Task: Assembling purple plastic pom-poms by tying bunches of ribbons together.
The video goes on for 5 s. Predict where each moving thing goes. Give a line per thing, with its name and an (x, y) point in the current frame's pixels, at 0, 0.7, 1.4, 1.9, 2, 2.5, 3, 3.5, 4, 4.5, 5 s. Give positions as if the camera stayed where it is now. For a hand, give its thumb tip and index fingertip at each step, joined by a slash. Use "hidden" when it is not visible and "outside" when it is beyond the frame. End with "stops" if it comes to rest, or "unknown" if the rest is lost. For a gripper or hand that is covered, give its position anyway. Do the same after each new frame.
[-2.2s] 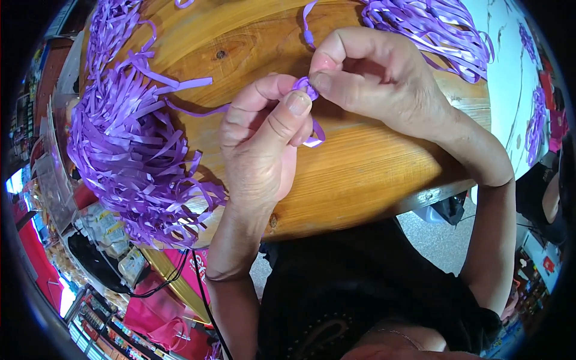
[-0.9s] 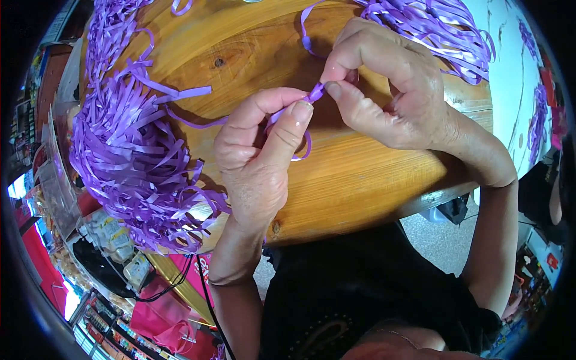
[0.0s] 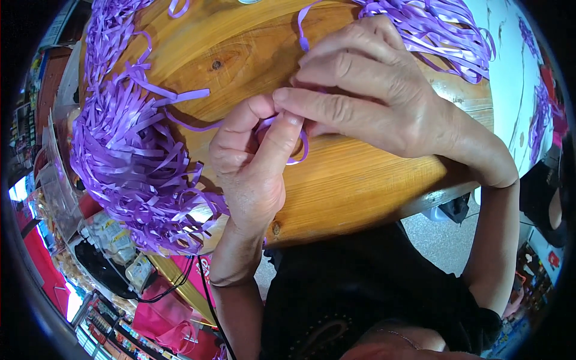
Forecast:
purple ribbon lanyard with plastic clasp: (304, 146) (291, 96) (371, 48) (343, 74) (369, 70) (237, 146) (355, 104) (362, 96) (364, 105) (379, 133) (343, 171)
left hand: (293, 115)/(290, 102) (273, 109)/(265, 98) (246, 131)/(246, 117) (255, 142)/(243, 123) (273, 143)/(264, 124) (317, 166)/(320, 149) (151, 186)/(154, 170) (97, 211)/(100, 195) (100, 200)/(113, 198) (241, 131)/(253, 117) (299, 151)/(306, 136)
right hand: (321, 123)/(289, 89) (328, 112)/(304, 69) unknown

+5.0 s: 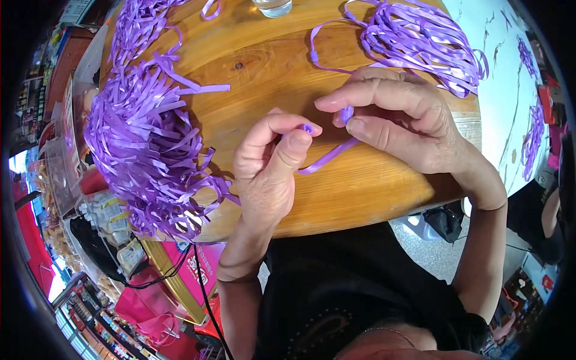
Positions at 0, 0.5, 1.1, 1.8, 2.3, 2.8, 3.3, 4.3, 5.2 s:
purple ribbon lanyard with plastic clasp: (335, 153) (323, 157) (325, 133) (322, 122) (328, 157) (314, 122) (312, 126) (317, 133) (317, 137)
left hand: (300, 134)/(307, 125) (295, 136)/(311, 135) (306, 137)/(320, 146) (309, 134)/(304, 116) (299, 132)/(296, 115) (301, 133)/(298, 118) (305, 137)/(299, 123) (310, 144)/(303, 133) (310, 148)/(301, 134)
right hand: (358, 128)/(329, 109) (337, 132)/(323, 110) (329, 145)/(321, 126) (328, 131)/(321, 114) (335, 121)/(323, 95) (332, 127)/(322, 111) (329, 133)/(321, 116) (332, 137)/(327, 121) (327, 146)/(319, 124)

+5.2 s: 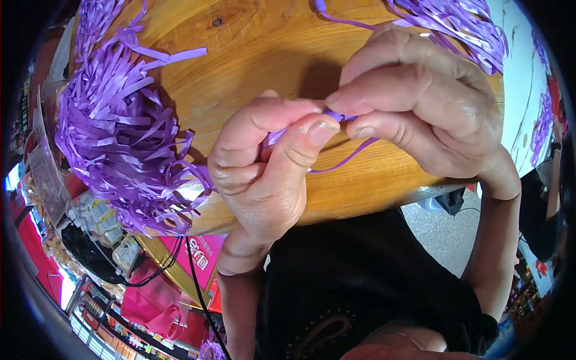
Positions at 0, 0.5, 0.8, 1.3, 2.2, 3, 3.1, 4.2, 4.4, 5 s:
purple ribbon lanyard with plastic clasp: (337, 116) (329, 112) (325, 116) (330, 120) (363, 153) (346, 138) (355, 132) (374, 98) (365, 112) (365, 117)
left hand: (325, 131)/(313, 111) (319, 131)/(305, 109) (316, 131)/(301, 111) (325, 140)/(313, 123) (314, 120)/(314, 103) (308, 138)/(319, 130) (293, 129)/(305, 118) (339, 130)/(335, 88) (343, 138)/(338, 102) (351, 138)/(341, 107)
right hand: (353, 131)/(345, 98) (354, 121)/(344, 93) (354, 125)/(349, 104) (362, 130)/(359, 108) (358, 83)/(332, 65) (363, 147)/(335, 131) (378, 140)/(350, 122) (384, 118)/(374, 82) (383, 132)/(370, 92) (384, 135)/(371, 99)

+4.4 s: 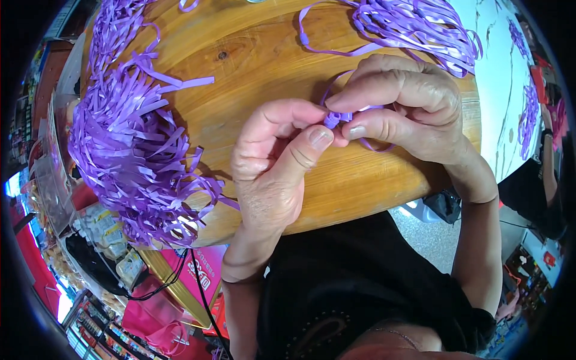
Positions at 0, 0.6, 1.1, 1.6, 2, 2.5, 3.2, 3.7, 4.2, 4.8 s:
purple ribbon lanyard with plastic clasp: (337, 118) (337, 122) (335, 122) (333, 127) (334, 126) (336, 128) (337, 135) (338, 141) (331, 135) (333, 147)
left hand: (322, 139)/(316, 112) (330, 140)/(318, 116) (327, 140)/(315, 118) (327, 140)/(315, 122) (326, 138)/(317, 121) (330, 139)/(321, 124) (327, 141)/(318, 129) (331, 154)/(325, 139) (332, 146)/(317, 127) (339, 158)/(323, 140)
right hand: (353, 133)/(338, 103) (354, 135)/(339, 107) (354, 132)/(341, 107) (351, 136)/(345, 112) (351, 135)/(344, 111) (349, 139)/(344, 113) (354, 150)/(346, 122) (351, 149)/(347, 123) (345, 143)/(337, 116) (349, 161)/(337, 134)

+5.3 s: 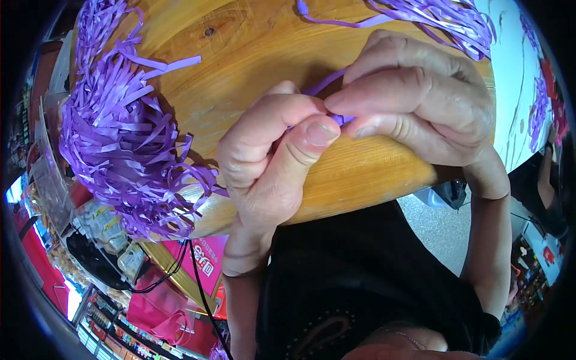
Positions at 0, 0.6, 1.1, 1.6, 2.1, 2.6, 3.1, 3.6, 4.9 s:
purple ribbon lanyard with plastic clasp: (340, 119) (342, 125) (350, 136) (360, 164) (335, 126) (341, 125) (340, 129) (339, 125) (341, 118)
left hand: (340, 133)/(335, 121) (338, 133)/(329, 122) (336, 152)/(344, 124) (355, 177)/(352, 155) (321, 136)/(323, 127) (323, 138)/(322, 122) (331, 135)/(326, 121) (334, 137)/(323, 119) (315, 129)/(325, 117)
right hand: (356, 139)/(344, 105) (361, 147)/(354, 115) (356, 164)/(352, 125) (366, 194)/(369, 154) (358, 163)/(339, 112) (358, 148)/(342, 102) (355, 144)/(351, 111) (354, 144)/(352, 109) (354, 146)/(335, 95)

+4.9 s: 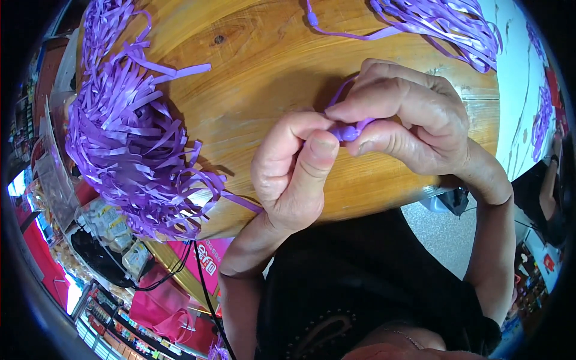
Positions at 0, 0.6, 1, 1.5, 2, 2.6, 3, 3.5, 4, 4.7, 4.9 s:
purple ribbon lanyard with plastic clasp: (347, 132) (341, 120) (340, 127) (341, 117) (335, 115) (336, 111) (331, 109) (335, 102) (336, 110) (343, 124) (346, 125)
left hand: (322, 143)/(331, 131) (327, 130)/(326, 124) (342, 141)/(322, 116) (339, 133)/(328, 106) (328, 130)/(320, 107) (323, 117)/(321, 97) (326, 118)/(320, 100) (328, 120)/(320, 101) (329, 120)/(321, 106) (333, 137)/(328, 114) (340, 138)/(334, 114)
right hand: (358, 159)/(341, 110) (354, 140)/(338, 97) (358, 142)/(350, 105) (357, 129)/(355, 99) (355, 121)/(351, 101) (349, 121)/(339, 97) (349, 121)/(340, 97) (352, 122)/(336, 88) (352, 128)/(337, 90) (361, 136)/(350, 109) (361, 142)/(353, 112)

